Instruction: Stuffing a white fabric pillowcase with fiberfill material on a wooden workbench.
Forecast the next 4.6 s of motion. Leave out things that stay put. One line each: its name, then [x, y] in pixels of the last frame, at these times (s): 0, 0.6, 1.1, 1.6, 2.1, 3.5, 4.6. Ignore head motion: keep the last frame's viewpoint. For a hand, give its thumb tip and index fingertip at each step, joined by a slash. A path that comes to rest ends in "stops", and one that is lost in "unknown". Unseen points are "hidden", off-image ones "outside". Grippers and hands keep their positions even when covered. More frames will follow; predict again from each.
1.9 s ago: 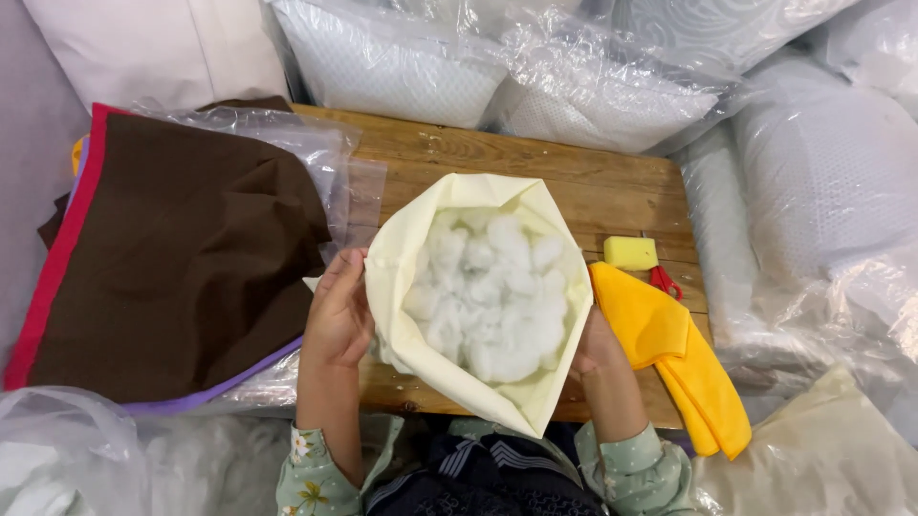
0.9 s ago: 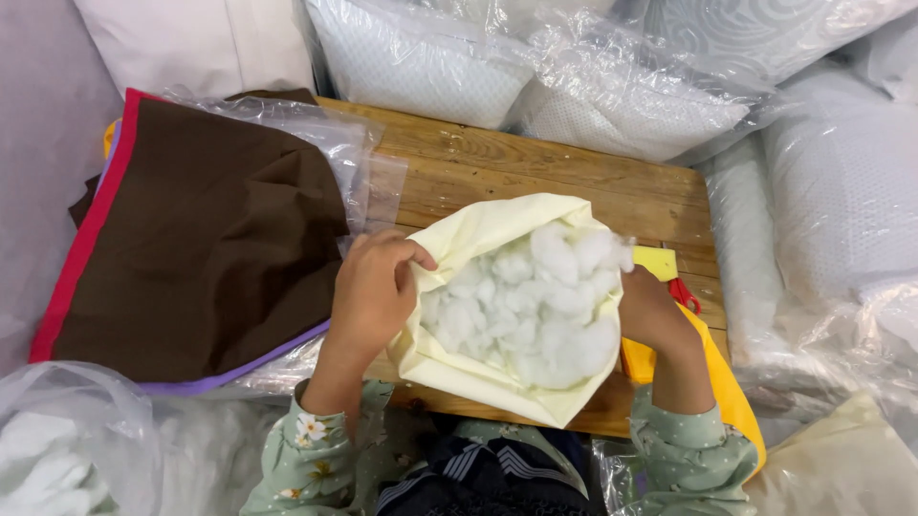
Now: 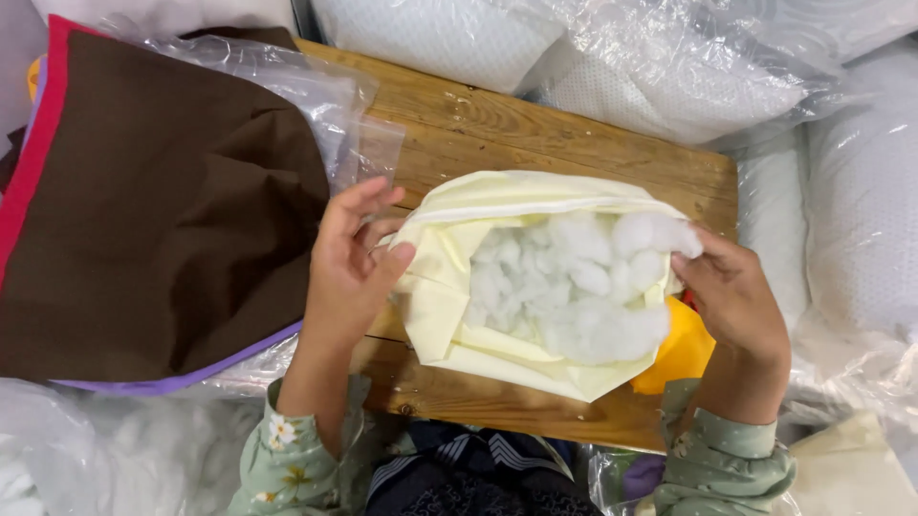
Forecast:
cream-white fabric pillowcase: [534, 284] [546, 304] [573, 334] [562, 357] [530, 302] [450, 477] [450, 477]
left hand: [413, 247]/[385, 191] [418, 314]/[404, 320] [407, 348]/[443, 339] [501, 392]/[481, 376] [463, 272]/[465, 241] outside outside
right hand: [669, 262]/[658, 240] [690, 317]/[683, 283] [693, 382]/[706, 278] [565, 386]/[543, 312] [596, 379]/[565, 285] outside outside

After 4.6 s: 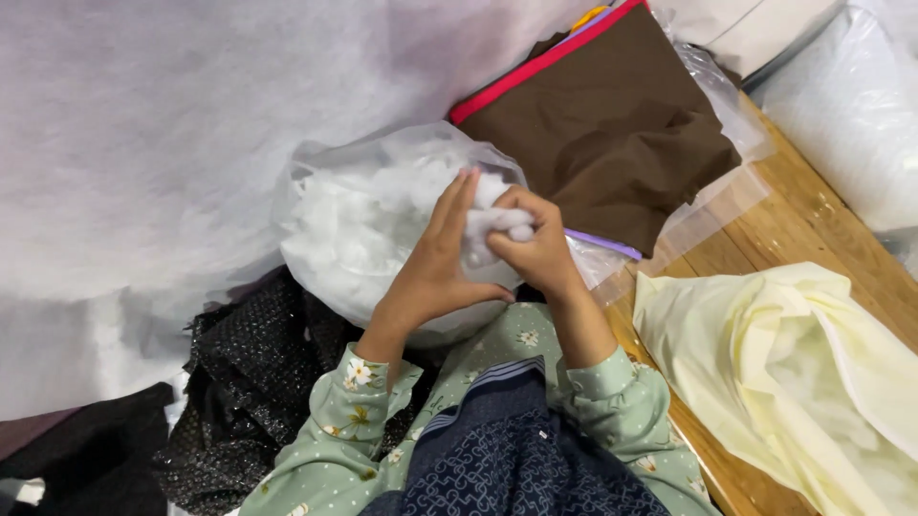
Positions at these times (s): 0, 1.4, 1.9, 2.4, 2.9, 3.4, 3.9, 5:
cream-white fabric pillowcase: [789, 380] [777, 374] [755, 360] [795, 377] [761, 375] [781, 380] [764, 365] [827, 364]
handful of white fiberfill: [496, 229] [826, 391] [797, 383] [866, 405] [811, 402] [834, 436] hidden hidden
left hand: [514, 301]/[475, 169] [767, 348]/[796, 341] [770, 363]/[792, 352] [831, 368]/[871, 343] [840, 461]/[829, 393] [781, 442]/[789, 394] [815, 383]/[827, 352] [860, 228]/[826, 251]
right hand: [491, 237]/[493, 227] [827, 423]/[823, 380] [798, 410]/[805, 369] [889, 424]/[903, 402] [775, 394]/[780, 387] [856, 446]/[854, 423] [833, 441]/[834, 422] outside

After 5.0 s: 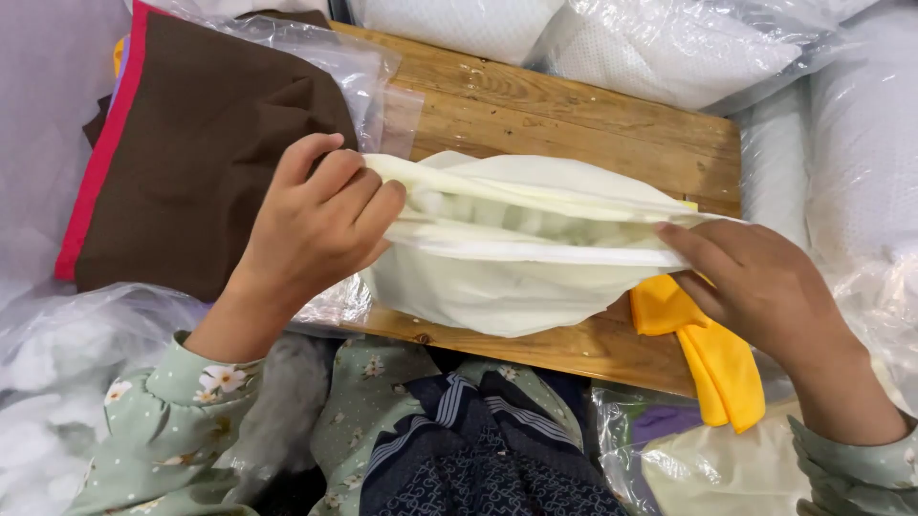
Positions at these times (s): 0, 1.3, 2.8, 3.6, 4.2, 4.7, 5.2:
cream-white fabric pillowcase: [524, 241] [645, 64] [537, 220] [536, 201] [537, 201] [538, 204] [532, 212]
left hand: [368, 176]/[369, 214] [376, 113]/[385, 112] [427, 340]/[423, 329] [443, 340]/[440, 322] [436, 343]/[431, 312] [435, 344]/[428, 318] [390, 344]/[383, 311]
right hand: [680, 268]/[665, 228] outside [426, 349]/[442, 337] [447, 327]/[447, 330] [449, 329]/[445, 331] [446, 331]/[446, 343] [512, 341]/[509, 348]

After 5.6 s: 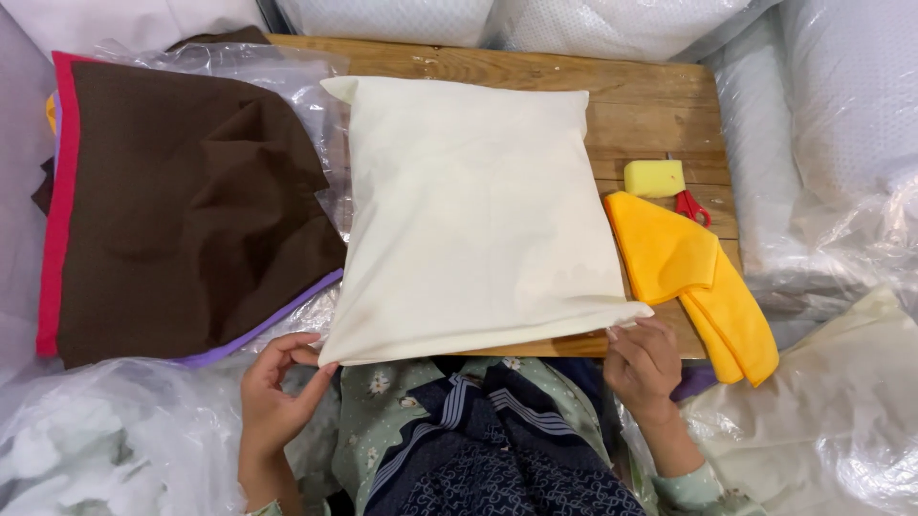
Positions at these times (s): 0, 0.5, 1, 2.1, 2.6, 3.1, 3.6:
cream-white fabric pillowcase: [478, 218] [477, 215] [467, 225] [468, 242] [554, 102] [518, 153] [501, 185]
left hand: [333, 365]/[318, 339] [353, 324]/[332, 279] [465, 148]/[444, 109] [414, 153]/[376, 159] [412, 90]/outside [362, 324]/[364, 280] [506, 168]/[496, 128]
right hand: [617, 329]/[613, 345] [652, 314]/[676, 312] [475, 154]/[479, 116] [518, 151]/[524, 142] [692, 74]/[732, 22] [662, 288]/[645, 239] [494, 163]/[500, 121]

